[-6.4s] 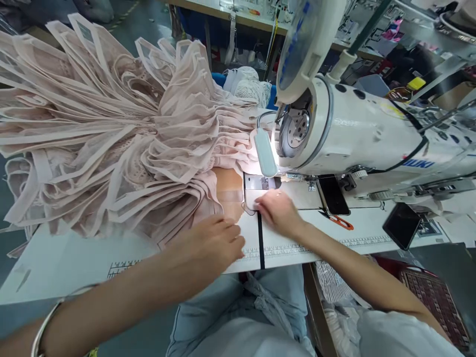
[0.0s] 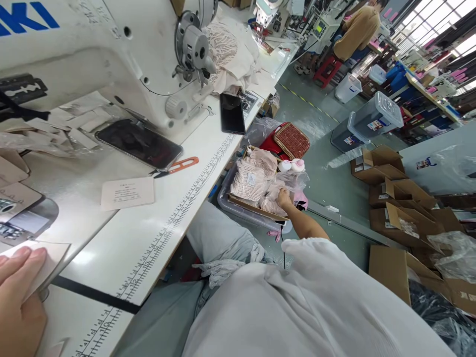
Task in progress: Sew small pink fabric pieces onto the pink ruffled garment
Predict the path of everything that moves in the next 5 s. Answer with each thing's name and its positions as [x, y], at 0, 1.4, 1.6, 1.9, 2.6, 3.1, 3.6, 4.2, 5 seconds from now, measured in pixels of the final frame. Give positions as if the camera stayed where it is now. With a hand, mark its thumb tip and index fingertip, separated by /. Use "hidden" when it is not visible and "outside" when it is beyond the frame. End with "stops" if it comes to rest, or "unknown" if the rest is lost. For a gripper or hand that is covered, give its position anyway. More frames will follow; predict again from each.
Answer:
clear plastic bag of small pink pieces: hidden [264, 176] [227, 212] [173, 272] [131, 278] [147, 267] [143, 266] [139, 265] [139, 252]

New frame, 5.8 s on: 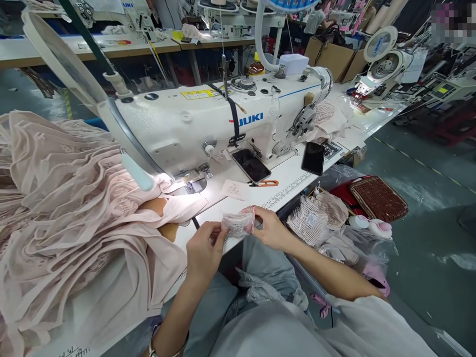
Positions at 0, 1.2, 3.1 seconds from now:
clear plastic bag of small pink pieces: [239, 223] [251, 210] [346, 255]
left hand: [224, 228]/[224, 230] [245, 196]/[247, 201] unknown
right hand: [244, 227]/[241, 219] [255, 218]/[250, 205] [323, 239]/[326, 237]

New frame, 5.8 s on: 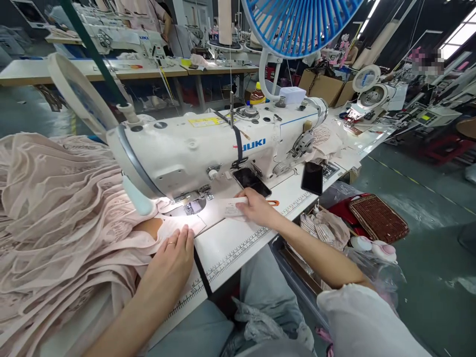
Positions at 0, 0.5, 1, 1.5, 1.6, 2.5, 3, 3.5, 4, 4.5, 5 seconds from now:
stack of small pink fabric pieces: [234, 207] [223, 201] [223, 201] [223, 201] [223, 201] [223, 201] [215, 204] hidden hidden hidden hidden
pale pink paper note: [238, 205] [243, 200] [285, 185] stops
pink ruffled garment: [178, 227] [171, 230] [181, 223] [182, 223] [182, 223] [181, 227] [176, 225] [185, 223] [186, 223] [187, 220] [187, 224]
left hand: [177, 252]/[190, 232] [179, 238]/[192, 231] [177, 237]/[195, 221] [177, 240]/[194, 221] [181, 238]/[195, 223] [183, 237]/[198, 225] [178, 235]/[190, 221] [181, 236]/[192, 221] [182, 236]/[192, 223] [176, 228]/[186, 214] [187, 242]/[201, 222]
right hand: [237, 203]/[236, 202] [246, 208]/[250, 195] [289, 183]/[293, 178] [281, 193]/[283, 184] [278, 195]/[281, 187] [239, 208]/[229, 205] [219, 210]/[220, 218] [219, 214]/[214, 220] [217, 215]/[215, 221] [200, 210]/[204, 215] [201, 210]/[203, 216]

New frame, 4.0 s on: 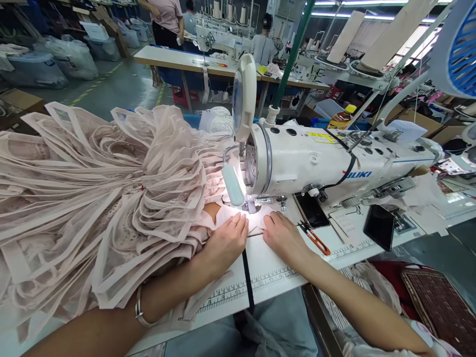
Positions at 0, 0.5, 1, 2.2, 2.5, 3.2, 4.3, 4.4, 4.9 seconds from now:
left hand: [237, 231]/[246, 221] [234, 220]/[244, 211] [239, 238]/[253, 223] [244, 227]/[251, 219] [243, 227]/[253, 218] [241, 225]/[251, 214] [237, 213]/[237, 220] [238, 214]/[237, 226] [242, 220]/[249, 225]
right hand: [270, 224]/[267, 229] [256, 212]/[259, 219] [257, 212]/[257, 218] [263, 217]/[246, 211] [268, 219]/[246, 210] [261, 215]/[246, 208] [265, 220]/[247, 218] [265, 220]/[246, 217] [266, 216]/[251, 221]

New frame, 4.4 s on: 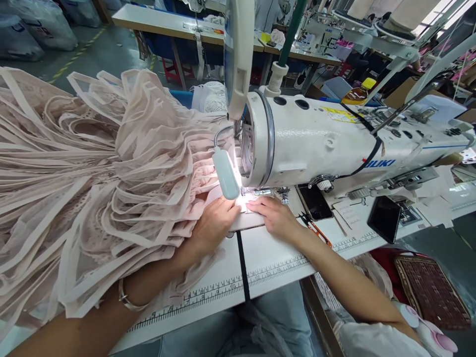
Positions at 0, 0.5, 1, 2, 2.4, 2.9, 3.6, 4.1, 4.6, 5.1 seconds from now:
left hand: [234, 206]/[234, 218] [239, 213]/[246, 217] [238, 212]/[246, 215] [231, 212]/[239, 215] [231, 210]/[239, 211] [233, 204]/[240, 201] [236, 201]/[235, 204] stops
right hand: [264, 211]/[244, 208] [265, 207]/[249, 213] [266, 208]/[250, 214] [265, 213]/[246, 213] [265, 211]/[244, 207] [266, 210]/[244, 201] [264, 207]/[250, 204] [266, 210]/[246, 199] stops

